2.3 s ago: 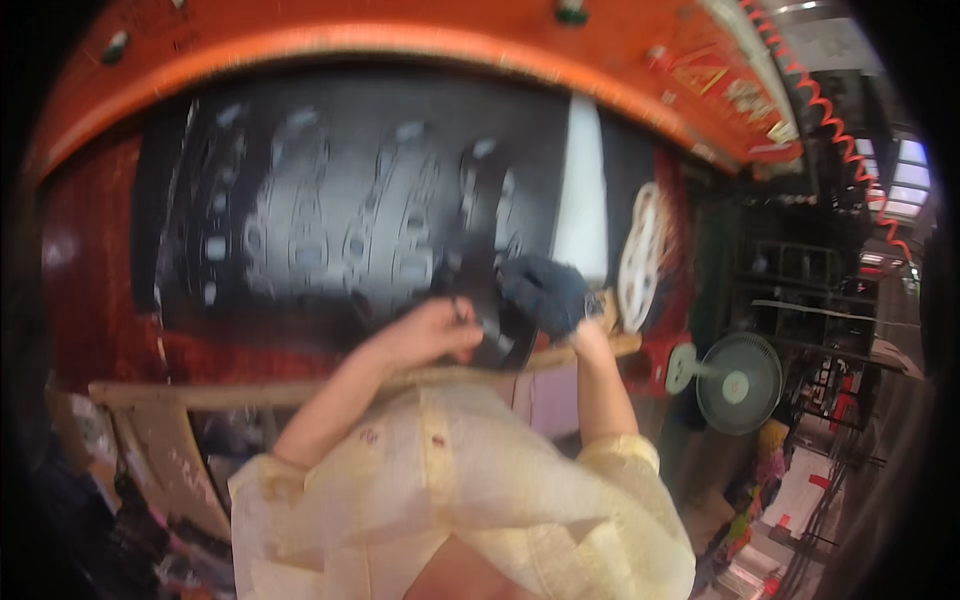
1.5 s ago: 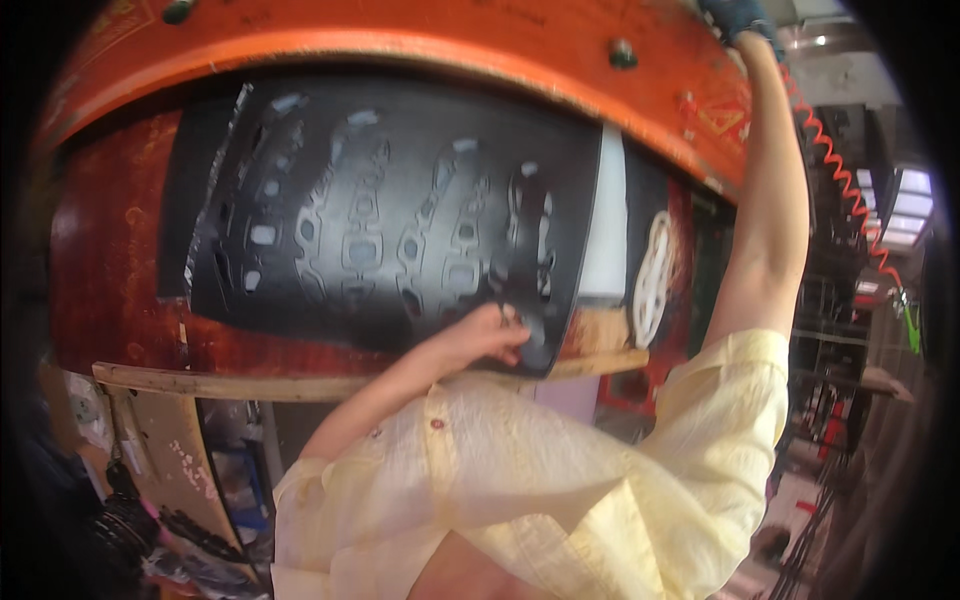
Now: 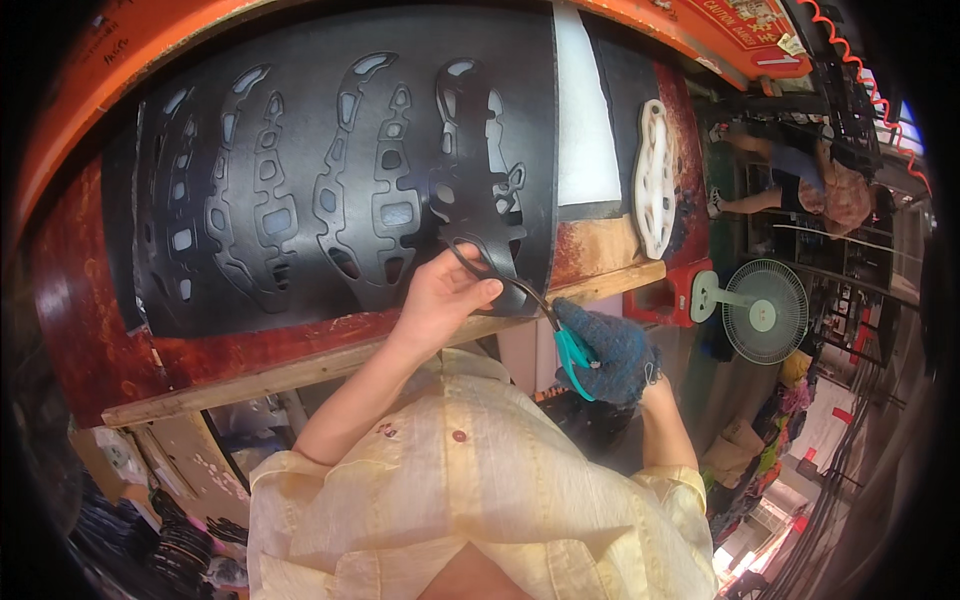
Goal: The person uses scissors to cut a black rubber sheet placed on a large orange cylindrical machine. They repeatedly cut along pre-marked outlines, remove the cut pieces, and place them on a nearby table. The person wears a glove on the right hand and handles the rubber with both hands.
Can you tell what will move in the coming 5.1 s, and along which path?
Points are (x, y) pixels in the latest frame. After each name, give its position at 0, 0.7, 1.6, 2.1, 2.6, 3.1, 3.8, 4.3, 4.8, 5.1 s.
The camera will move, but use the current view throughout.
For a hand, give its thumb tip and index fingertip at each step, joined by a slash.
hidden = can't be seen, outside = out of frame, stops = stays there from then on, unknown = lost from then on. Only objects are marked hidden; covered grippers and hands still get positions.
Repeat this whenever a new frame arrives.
teal-handled scissors: (564, 337) (569, 332) (614, 211) (578, 225) stops
left hand: (497, 284)/(495, 259) (499, 281)/(495, 250) (498, 274)/(492, 261) (478, 286)/(468, 270) (460, 267)/(454, 243) (458, 223)/(468, 237) (438, 224)/(455, 239) (458, 227)/(473, 238) (437, 211)/(430, 206) (448, 222)/(443, 220)
right hand: (567, 369)/(562, 301) (569, 373)/(554, 302) (617, 231)/(625, 193) (492, 281)/(500, 274) (508, 229)/(522, 245) (521, 272)/(518, 268) (502, 104)/(504, 90) (572, 187)/(570, 173) (457, 213)/(448, 207) (520, 261)/(510, 243)

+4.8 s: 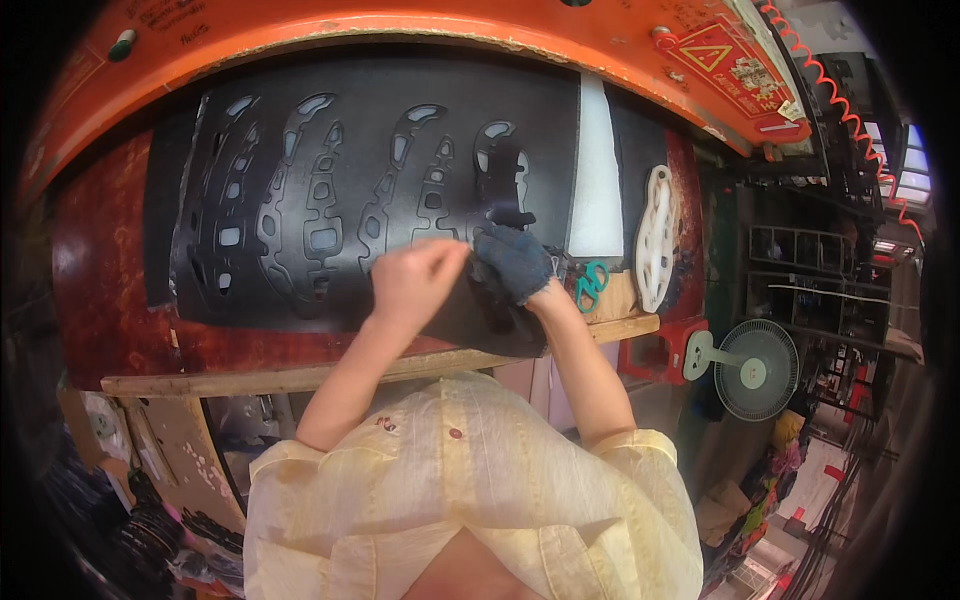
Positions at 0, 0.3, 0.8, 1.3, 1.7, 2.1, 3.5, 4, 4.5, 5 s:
teal-handled scissors: (585, 276) (585, 276) (583, 274) (564, 320) (475, 325) (442, 293) (502, 301) (498, 302) stops
left hand: (466, 250)/(458, 245) (472, 261)/(466, 259) (471, 271)/(463, 259) (454, 282)/(460, 261) (450, 293)/(468, 302) (426, 269)/(441, 278) (512, 321)/(518, 303) (469, 344)/(478, 301) (446, 262)/(449, 239) (455, 277)/(448, 246)
right hand: (479, 255)/(471, 248) (531, 302)/(523, 286) (589, 292)/(595, 276) (574, 326)/(542, 310) (475, 351)/(472, 327) (477, 343)/(485, 325) (508, 318)/(499, 295) (483, 331)/(494, 288) (482, 348)/(487, 290) (487, 335)/(485, 301)

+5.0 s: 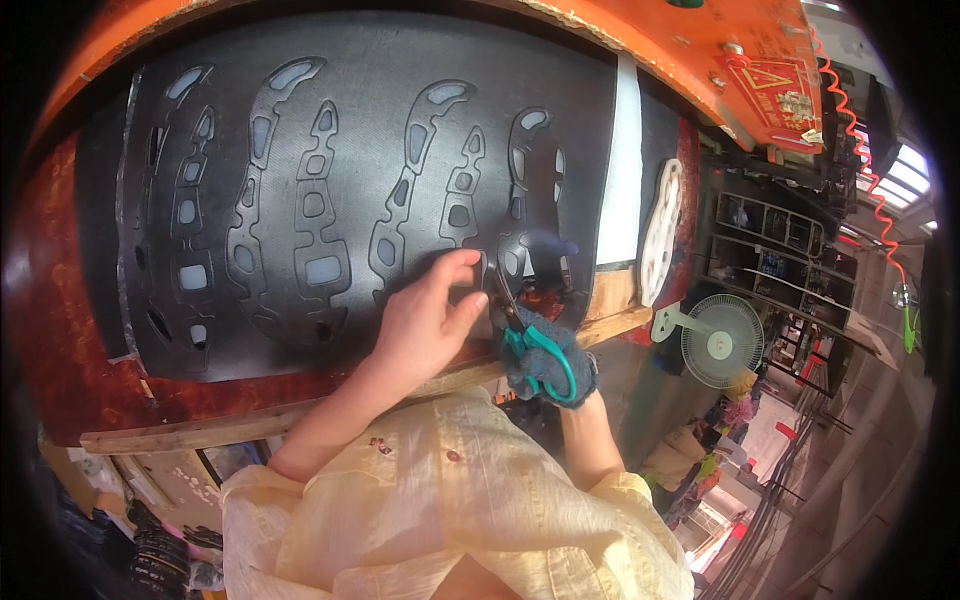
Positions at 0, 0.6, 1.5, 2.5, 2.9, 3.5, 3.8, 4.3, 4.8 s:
teal-handled scissors: (522, 330) (526, 337) (532, 344) (526, 329) (633, 261) (640, 269) stops
left hand: (481, 302)/(470, 261) (484, 300)/(485, 259) (482, 299)/(487, 252) (482, 296)/(481, 250) (477, 284)/(476, 244) (464, 270)/(457, 221) (477, 271)/(469, 224) (479, 297)/(482, 248) (488, 227)/(490, 170)
right hand: (514, 362)/(503, 314) (506, 377)/(515, 316) (509, 373)/(516, 323) (508, 356)/(514, 321) (628, 261)/(657, 245) (488, 294)/(526, 221) (518, 227)/(516, 214) (533, 246)/(540, 235) (545, 231)/(552, 225)

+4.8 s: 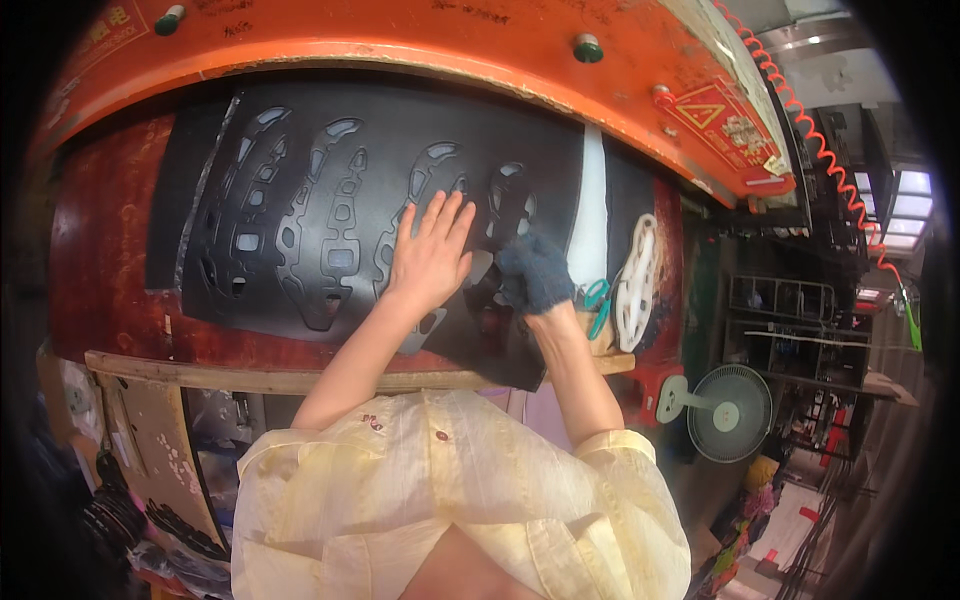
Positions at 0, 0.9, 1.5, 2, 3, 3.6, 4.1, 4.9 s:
teal-handled scissors: (603, 300) (603, 300) (594, 299) (501, 347) (481, 350) (492, 344) stops
black die-cut rubber sheet: (384, 222) (408, 221) (393, 216) stops
left hand: (466, 254)/(467, 206) (460, 260)/(469, 267) (467, 268)/(449, 278) (462, 267)/(452, 284) stops
right hand: (505, 251)/(512, 247) (615, 298)/(610, 301) (589, 301)/(592, 310) (488, 374)/(504, 336) (473, 360)/(477, 331) (482, 361)/(488, 331) (495, 358)/(490, 329) (488, 351)/(492, 317)

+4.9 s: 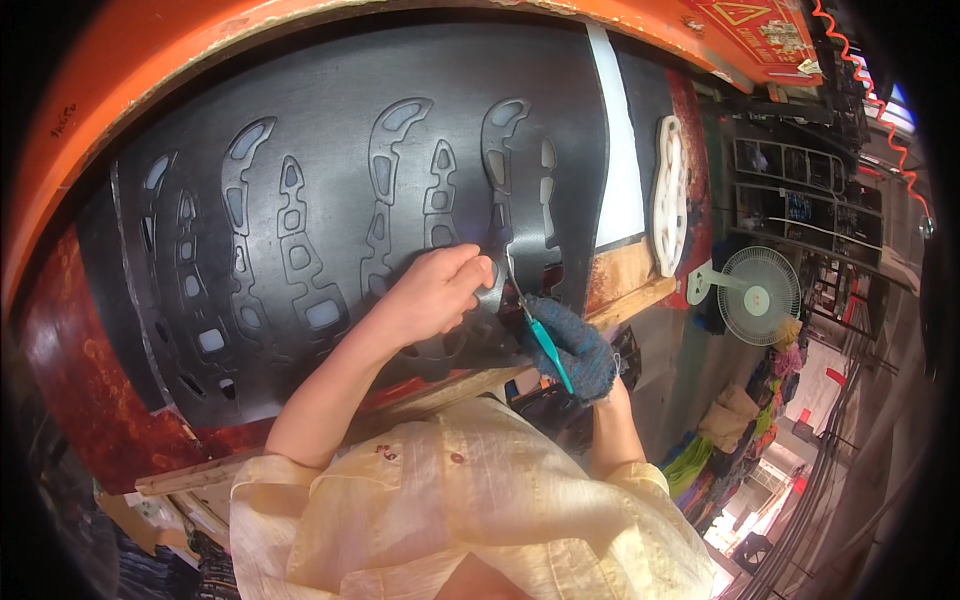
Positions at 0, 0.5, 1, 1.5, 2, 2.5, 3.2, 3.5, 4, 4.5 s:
teal-handled scissors: (535, 325) (541, 323) (514, 337) (576, 277) (557, 189) (604, 279) (554, 308) (539, 322) (522, 321) (518, 317)
left hand: (489, 259)/(479, 289) (490, 255)/(477, 285) (497, 263)/(488, 289) (489, 247)/(480, 278) (487, 246)/(486, 274) (487, 251)/(486, 277) (485, 250)/(486, 278) (481, 247)/(484, 276) stops
right hand: (532, 342)/(527, 300) (539, 342)/(525, 304) (500, 356)/(510, 309) (543, 296)/(574, 242) (553, 182)/(571, 154) (572, 302)/(587, 253) (592, 305)/(524, 289) (588, 321)/(508, 302) (573, 345)/(509, 330) (559, 349)/(509, 338)

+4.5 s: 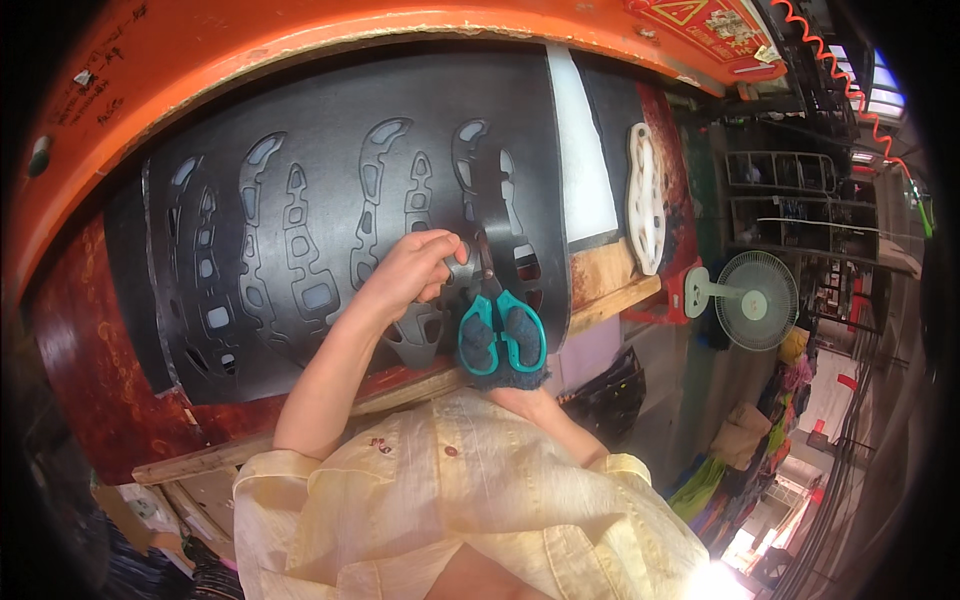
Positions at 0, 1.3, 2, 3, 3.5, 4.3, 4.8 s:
teal-handled scissors: (495, 304) (516, 281) (508, 270) (508, 272) (502, 261) (495, 258) (583, 254)
left hand: (455, 236)/(456, 263) (454, 254)/(456, 277) (467, 266)/(460, 276) (463, 264)/(457, 274) (464, 262)/(458, 273) (463, 264)/(454, 278) (438, 240)/(440, 264)
right hand: (535, 333)/(488, 324) (541, 286)/(494, 283) (516, 305)/(494, 279) (498, 301)/(487, 272) (495, 292)/(485, 264) (497, 280)/(477, 262) (565, 272)/(586, 235)

